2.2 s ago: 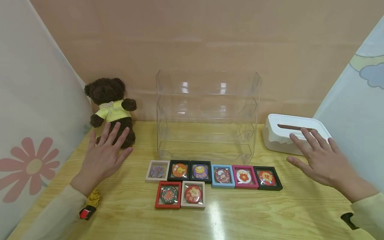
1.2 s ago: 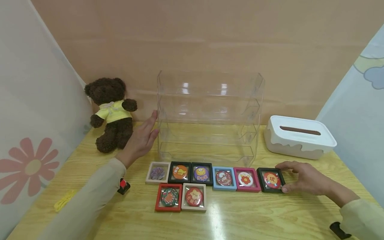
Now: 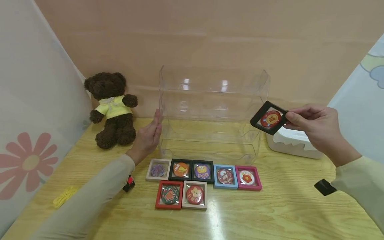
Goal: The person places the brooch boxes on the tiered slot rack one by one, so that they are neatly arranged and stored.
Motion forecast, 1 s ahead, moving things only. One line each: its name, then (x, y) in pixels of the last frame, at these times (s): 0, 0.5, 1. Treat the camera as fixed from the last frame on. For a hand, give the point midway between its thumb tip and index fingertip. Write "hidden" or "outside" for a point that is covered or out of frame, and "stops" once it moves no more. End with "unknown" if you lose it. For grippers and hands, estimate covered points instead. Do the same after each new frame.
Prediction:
black brooch box with red badge: (270, 119) (244, 99) (219, 94)
right hand: (295, 116) (265, 99) (238, 93)

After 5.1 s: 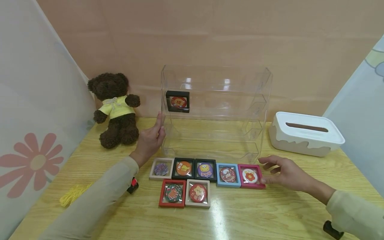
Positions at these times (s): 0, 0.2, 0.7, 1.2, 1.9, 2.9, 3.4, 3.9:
pink brooch box with flower badge: (251, 176) (251, 176) (253, 173) (256, 173) (254, 155) (232, 118) (225, 103) (219, 95)
right hand: (264, 173) (263, 176) (265, 177) (270, 168) (273, 152) (250, 114) (243, 100) (238, 93)

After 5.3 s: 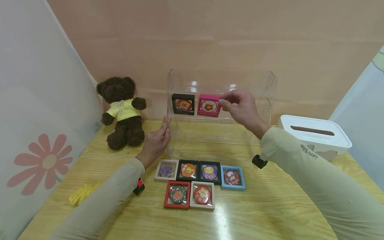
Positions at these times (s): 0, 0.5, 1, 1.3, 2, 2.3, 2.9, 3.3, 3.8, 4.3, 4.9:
right hand: (223, 99) (219, 99) (219, 99) (221, 99) (240, 125) (246, 148) (255, 176) (250, 180) (249, 180) stops

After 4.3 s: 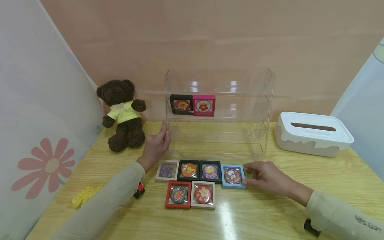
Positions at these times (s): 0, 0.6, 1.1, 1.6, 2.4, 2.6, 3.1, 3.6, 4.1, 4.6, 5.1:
light blue brooch box: (233, 176) (236, 177) (236, 177) (237, 177) (239, 176) (239, 174) (242, 164) (244, 154) (242, 140) (239, 127) (239, 110)
right hand: (247, 177) (248, 176) (248, 178) (250, 178) (253, 171) (254, 170) (259, 159) (263, 151) (262, 136) (260, 123) (260, 106)

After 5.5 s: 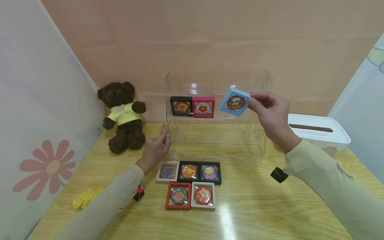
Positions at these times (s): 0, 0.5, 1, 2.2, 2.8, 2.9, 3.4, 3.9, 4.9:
light blue brooch box: (236, 102) (231, 98) (229, 103) (227, 108) stops
right hand: (253, 97) (247, 93) (244, 96) (240, 101) (238, 101) (239, 101) (247, 104) (234, 134) (225, 175)

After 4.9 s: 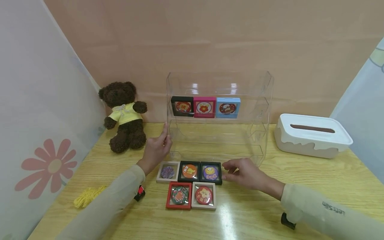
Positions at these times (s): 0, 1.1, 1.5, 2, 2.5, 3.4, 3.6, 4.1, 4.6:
black brooch box with purple badge: (211, 173) (215, 175) (217, 175) (216, 174) (215, 171) (222, 165) (226, 160) (235, 144) (246, 127)
right hand: (226, 175) (227, 174) (228, 176) (228, 177) (227, 171) (236, 162) (241, 155) (252, 138) (264, 122)

